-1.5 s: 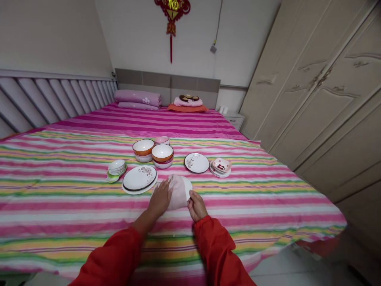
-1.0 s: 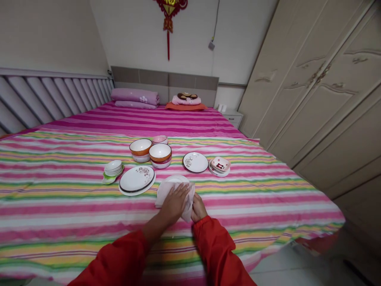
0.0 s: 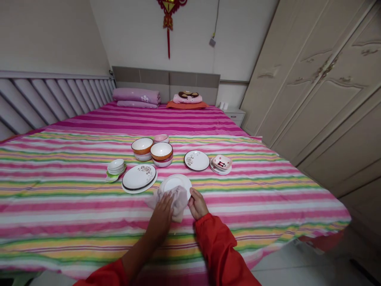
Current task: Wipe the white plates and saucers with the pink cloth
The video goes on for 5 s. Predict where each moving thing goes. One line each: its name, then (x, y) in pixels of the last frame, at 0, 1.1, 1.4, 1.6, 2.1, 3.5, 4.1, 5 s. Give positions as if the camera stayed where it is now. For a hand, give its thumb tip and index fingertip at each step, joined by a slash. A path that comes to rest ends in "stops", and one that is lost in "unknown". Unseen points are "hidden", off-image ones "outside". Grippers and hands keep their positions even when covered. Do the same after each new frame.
pink cloth: (173, 200) (169, 194) (164, 204) (175, 199) (180, 187) (170, 193) (158, 192) (156, 190)
white floral plate with dark rim: (176, 191) (176, 193) (175, 191) (175, 192) (174, 193) (175, 194) (166, 190) (175, 202)
left hand: (172, 208)/(175, 195) (166, 190)/(168, 182) (174, 210)/(178, 197) (187, 201)/(192, 191) (179, 177)/(181, 176) (169, 186)/(171, 180) (146, 185)/(157, 180) (160, 191)/(162, 189)
right hand: (190, 189)/(189, 190) (190, 187)/(187, 188) (190, 188)/(188, 188) (189, 189)/(188, 187) (189, 188)/(188, 188) (190, 188)/(187, 188) (175, 190)/(169, 191) (190, 188)/(186, 192)

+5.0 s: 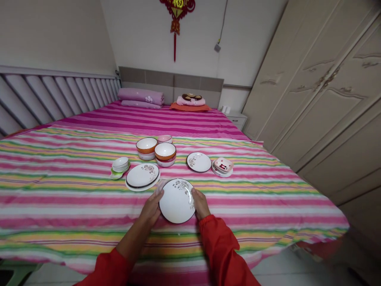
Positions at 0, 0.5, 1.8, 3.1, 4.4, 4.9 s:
pink cloth: (160, 188) (171, 196) (177, 196) (177, 186) (162, 201) (162, 204)
left hand: (163, 190)/(165, 188) (182, 205)/(187, 199) (189, 215)/(195, 208) (188, 201)/(192, 193) (155, 194)/(158, 193) (154, 196)/(157, 193)
right hand: (192, 188)/(188, 192) (196, 187)/(192, 192) (197, 186)/(194, 195) (196, 187)/(193, 194) (191, 188)/(195, 198) (193, 187)/(197, 196)

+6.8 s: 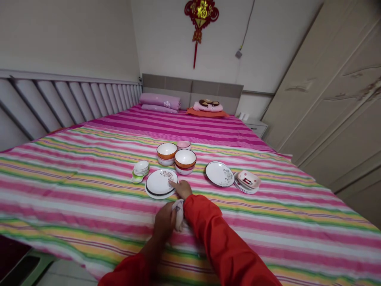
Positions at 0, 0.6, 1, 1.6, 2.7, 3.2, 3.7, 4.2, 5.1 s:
pink cloth: (178, 214) (181, 214) (182, 217) (178, 200) (190, 196) (193, 215) (192, 195) (193, 216) (176, 211)
white floral plate with dark rim: (162, 181) (172, 185) (192, 196) (199, 206) (201, 208) stops
left hand: (173, 208)/(177, 205) (173, 208)/(177, 205) (173, 208)/(177, 206) (176, 187)/(175, 182) (195, 203)/(198, 195) (196, 228)/(206, 220) (195, 204)/(199, 196) (197, 230)/(206, 221) (186, 225)/(192, 216)
right hand: (170, 182)/(177, 188) (182, 186)/(184, 187) (203, 202)/(203, 195) (211, 210)/(209, 198) (215, 203)/(208, 200) stops

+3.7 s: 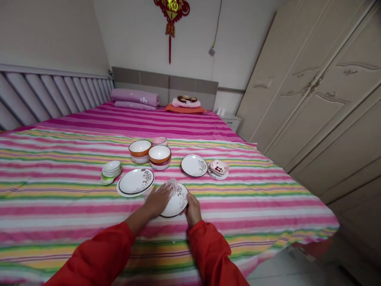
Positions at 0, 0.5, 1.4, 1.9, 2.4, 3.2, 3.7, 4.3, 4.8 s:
pink cloth: (167, 189) (167, 208) (150, 207) (171, 197) (152, 201) (172, 193) (155, 211) (174, 194) (157, 211)
left hand: (169, 197)/(175, 189) (171, 220)/(180, 211) (160, 218)/(167, 209) (182, 205)/(186, 196) (163, 206)/(166, 197) (178, 195)/(180, 186) (163, 220)/(169, 208) (177, 197)/(180, 188) (163, 219)/(170, 209)

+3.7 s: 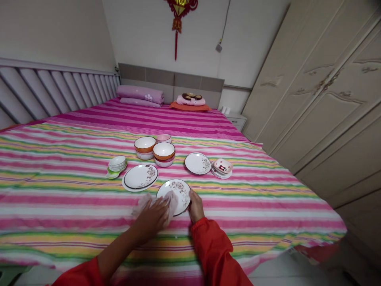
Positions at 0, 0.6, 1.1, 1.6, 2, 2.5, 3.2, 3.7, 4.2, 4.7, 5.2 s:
pink cloth: (158, 206) (177, 191) (160, 206) (176, 195) (158, 198) (172, 209) (157, 198) (174, 207) (165, 189) (155, 207) (159, 202)
left hand: (166, 215)/(172, 204) (180, 194)/(184, 185) (167, 214)/(173, 205) (184, 196)/(185, 187) (167, 201)/(169, 191) (183, 213)/(188, 202) (166, 200)/(168, 191) (185, 210)/(189, 200) (174, 193)/(174, 185) (160, 214)/(165, 206) (163, 197)/(168, 195)

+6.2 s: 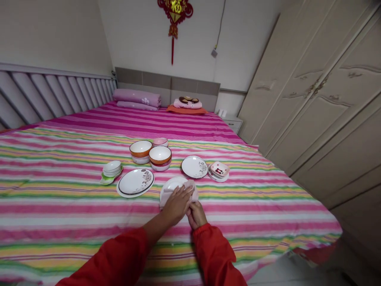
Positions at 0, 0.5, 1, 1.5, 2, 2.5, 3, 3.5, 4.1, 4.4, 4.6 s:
pink cloth: (180, 192) (171, 184) (162, 205) (175, 199) (169, 188) (165, 197) (169, 190) (169, 196) (172, 185) (161, 186) (156, 197)
white floral plate with dark rim: (179, 193) (176, 198) (176, 198) (178, 195) (176, 198) stops
left hand: (190, 200)/(195, 189) (173, 187)/(175, 181) (163, 218)/(168, 206) (188, 208)/(193, 196) (178, 188)/(180, 182) (170, 215)/(176, 205) (178, 197)/(180, 186) (176, 217)/(181, 203) (182, 190)/(184, 183) (168, 194)/(169, 186) (160, 214)/(162, 203)
right hand: (186, 201)/(187, 196) (186, 197)/(185, 194) (189, 194)/(188, 192) stops

